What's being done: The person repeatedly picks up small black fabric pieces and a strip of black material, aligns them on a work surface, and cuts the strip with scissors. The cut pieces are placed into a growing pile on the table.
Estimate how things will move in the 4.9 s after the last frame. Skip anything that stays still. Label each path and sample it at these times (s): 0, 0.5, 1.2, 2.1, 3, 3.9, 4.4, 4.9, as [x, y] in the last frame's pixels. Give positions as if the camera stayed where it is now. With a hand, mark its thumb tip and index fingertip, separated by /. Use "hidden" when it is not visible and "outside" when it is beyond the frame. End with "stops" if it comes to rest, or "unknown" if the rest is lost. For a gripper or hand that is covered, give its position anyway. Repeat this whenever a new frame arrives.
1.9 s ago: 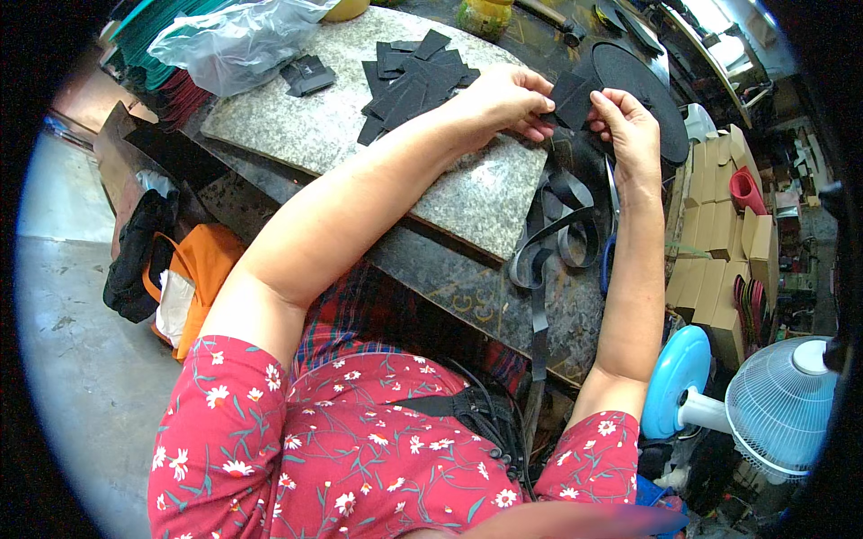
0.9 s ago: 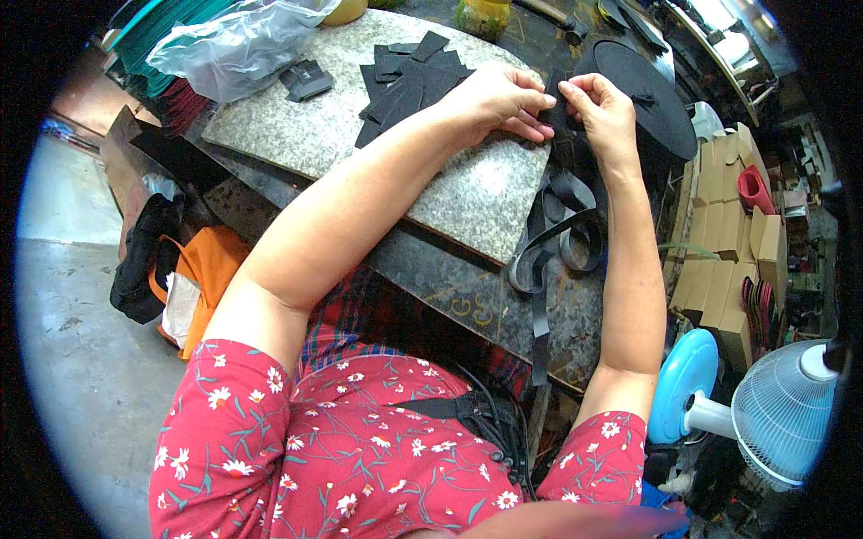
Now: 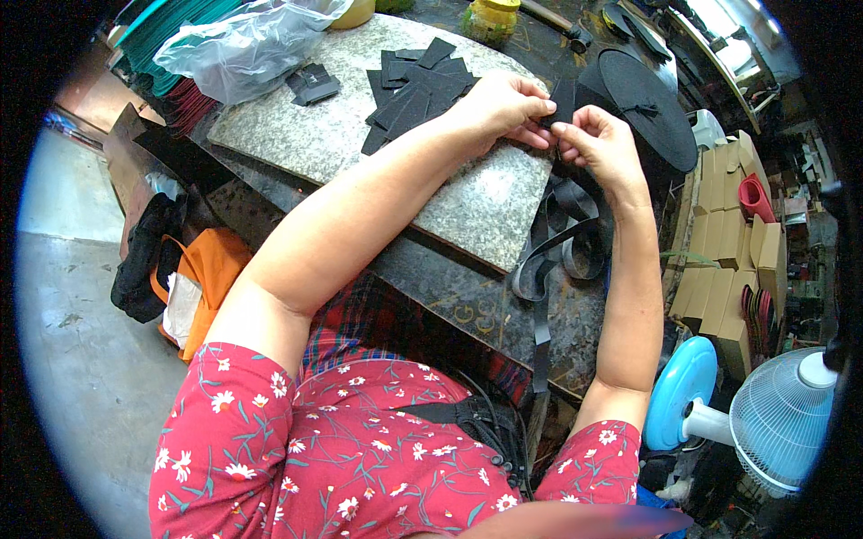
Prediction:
black tapered fabric piece: [562, 101] [566, 100] [563, 106] [560, 106] [556, 82] [556, 109] [550, 119] [547, 122]
left hand: [554, 105]/[550, 107] [550, 100]/[552, 105] [562, 115]/[560, 111] [553, 109]/[552, 112] [541, 75]/[541, 73] [548, 115]/[540, 94] [547, 110]/[549, 107] [539, 106]/[546, 107]
right hand: [552, 123]/[567, 130] [610, 106]/[608, 97] [569, 93]/[573, 87] [567, 96]/[570, 83] [661, 109]/[661, 91] [570, 110]/[572, 97] [554, 127]/[556, 120] [600, 111]/[600, 107]

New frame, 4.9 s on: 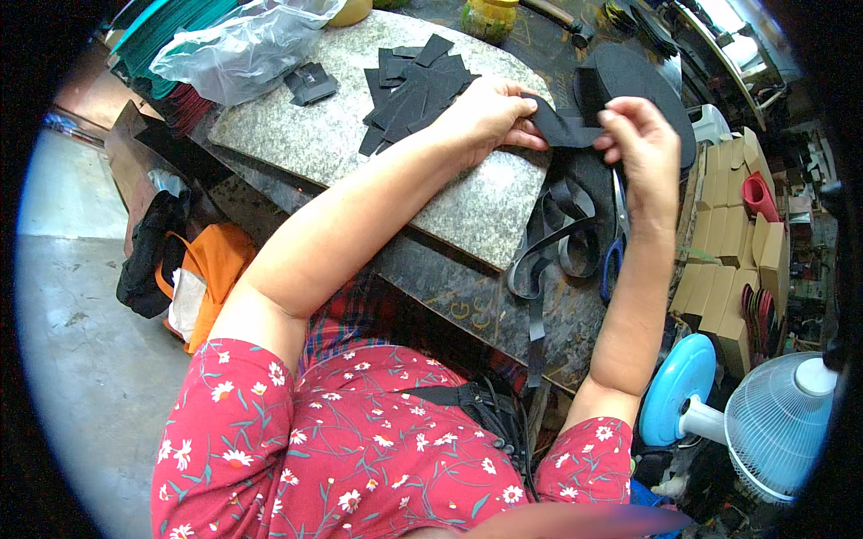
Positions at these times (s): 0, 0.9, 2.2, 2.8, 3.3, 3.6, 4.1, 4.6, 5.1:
black tapered fabric piece: [546, 119] [547, 175] [513, 178] [507, 179] stops
blue-handled scissors: [618, 234] [618, 234] [618, 234] [618, 234] [618, 234] [618, 234] [618, 234] [629, 252] [586, 296]
left hand: [538, 102]/[546, 103] [556, 161]/[559, 152] [486, 224]/[496, 187] [490, 227]/[502, 186] [491, 229]/[495, 186] [491, 226]/[494, 186] [495, 202]/[494, 184] [495, 183]/[489, 172] [498, 186]/[491, 173]
right hand: [600, 109]/[600, 104] [554, 158]/[565, 158] [530, 164]/[530, 148] [526, 195]/[518, 156] [524, 198]/[513, 155] [523, 196]/[513, 155] [610, 192]/[605, 172] [636, 285]/[644, 266] [584, 329]/[583, 329]

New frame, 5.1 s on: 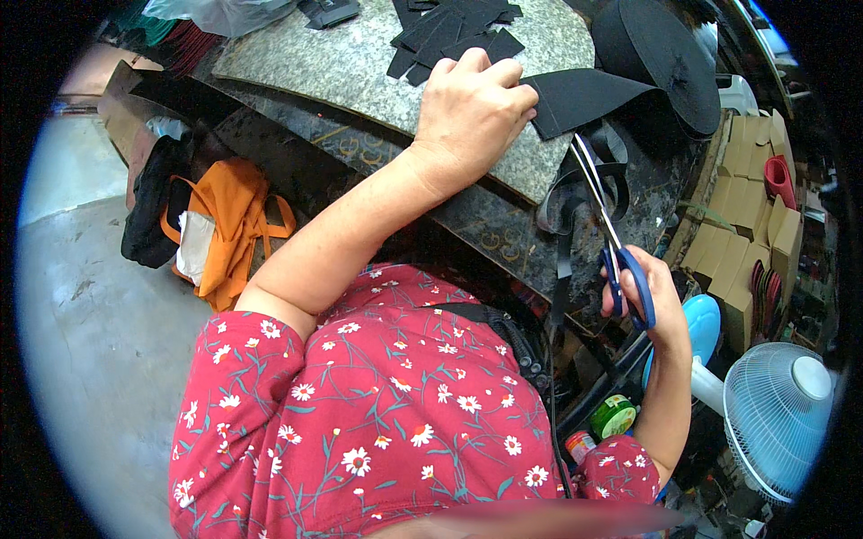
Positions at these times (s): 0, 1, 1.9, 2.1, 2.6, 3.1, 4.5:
roll of wide black strip: [659, 62] [659, 62] [659, 62] [659, 62] [659, 62] [659, 62] [694, 50]
black tapered fabric piece: [541, 105] [558, 122] [556, 123] [556, 124] [557, 122] [543, 103] [531, 96]
blue-handled scissors: [611, 240] [605, 218] [603, 200] [601, 190] [602, 175] [638, 183] [665, 234]
left hand: [531, 115]/[524, 101] [537, 125]/[536, 114] [538, 128]/[535, 118] [536, 127]/[535, 118] [535, 126]/[535, 114] [533, 121]/[528, 109] [528, 103]/[527, 66]
right hand: [608, 273]/[605, 272] [595, 239]/[605, 252] [589, 220]/[605, 237] [588, 210]/[607, 228] [591, 194]/[606, 215] [626, 210]/[643, 217] outside

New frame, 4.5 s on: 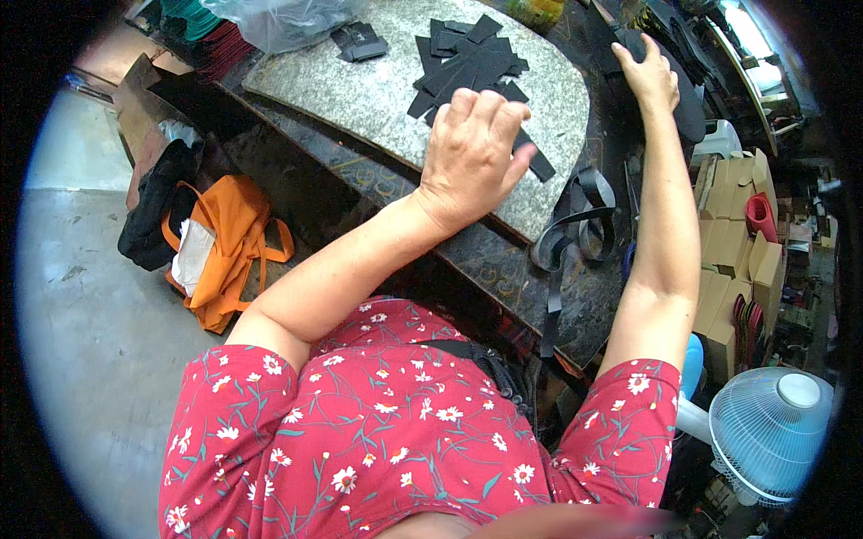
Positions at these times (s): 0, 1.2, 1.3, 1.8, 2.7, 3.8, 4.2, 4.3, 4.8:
roll of wide black strip: [678, 97] [665, 83] stops
small black strip offcut: [541, 166] [556, 133] [560, 134] [560, 141] [565, 151] stops
small stained jar with yellow lid: [539, 9] [539, 9] [539, 9] [539, 9] [539, 9] [539, 9] outside outside outside
left hand: [523, 150]/[523, 116] [507, 140]/[522, 126] [510, 146]/[526, 133] [525, 164]/[529, 145] [504, 135]/[506, 125] [495, 131]/[501, 107] [498, 138]/[508, 118] [501, 139]/[510, 119] [511, 147]/[515, 132]
right hand: [613, 43]/[646, 32] [552, 147]/[560, 127] [562, 146]/[571, 129] [554, 150]/[569, 130] [618, 144]/[617, 136] [579, 77]/[603, 46] [534, 2]/outside [537, 5]/outside outside

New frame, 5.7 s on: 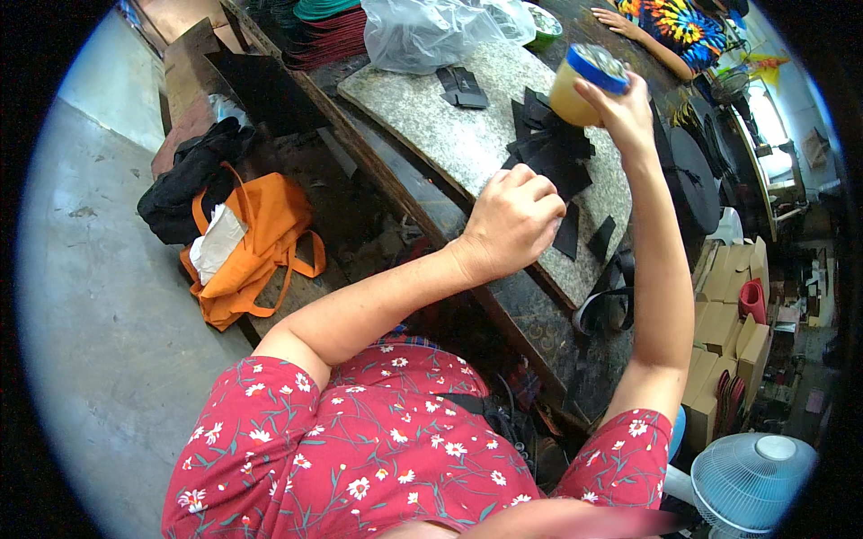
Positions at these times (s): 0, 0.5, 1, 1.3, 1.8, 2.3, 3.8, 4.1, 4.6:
black tapered fabric piece: [568, 232] [568, 232] [568, 232] [568, 232] [568, 232] [568, 232] [598, 248] [588, 239] [588, 241]
clear jar of yellow glue: [581, 94] [612, 178] [604, 181] [604, 177] [616, 173] [618, 177] stops
blue jar lid: [597, 67] [649, 171] [649, 163] [653, 174] [661, 127] [672, 152] [647, 165] stops
left hand: [552, 221]/[557, 213] [632, 194]/[678, 147] [647, 189]/[648, 136] [645, 199]/[673, 159] [674, 116]/[660, 120] [692, 148]/[666, 132] [565, 219]/[578, 194] [577, 235]/[575, 229] [575, 218]/[578, 223]
right hand: [573, 83]/[616, 73] [612, 183]/[628, 154] [589, 179]/[613, 172] [598, 185]/[617, 171] [616, 188]/[656, 145] [629, 193]/[662, 172] [618, 239]/[642, 224] [612, 244]/[616, 218] [604, 254]/[590, 229]

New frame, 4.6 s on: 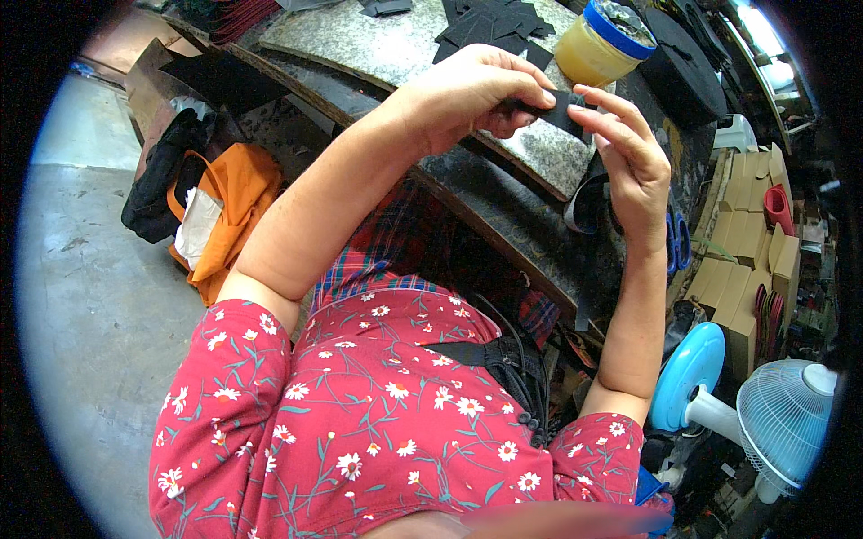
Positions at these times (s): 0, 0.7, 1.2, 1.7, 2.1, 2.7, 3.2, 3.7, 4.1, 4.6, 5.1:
black tapered fabric piece: [562, 110] [562, 104] [549, 93] [550, 110] [546, 116] [549, 129] [544, 107] [549, 107] [535, 83] [545, 125] [541, 124]
blue jar lid: [620, 26] [620, 26] [620, 26] [620, 26] [620, 26] [620, 26] [620, 26] [620, 26] [620, 26] [620, 26] [638, 45]
left hand: [548, 97]/[556, 105] [557, 105]/[565, 100] [541, 76]/[545, 88] [541, 86]/[547, 96] [531, 66]/[539, 96] [547, 81]/[546, 108] [540, 75]/[541, 95] [541, 80]/[543, 94] [525, 62]/[530, 72] [515, 125]/[541, 122] [626, 75]/[649, 44]
right hand: [599, 140]/[572, 109] [584, 143]/[576, 80] [579, 155]/[549, 122] [573, 148]/[570, 92] [524, 172]/[533, 109] [533, 167]/[553, 108] [541, 165]/[557, 100] [617, 162]/[579, 87] [545, 198]/[552, 129] [660, 110]/[669, 91] [645, 111]/[675, 84]

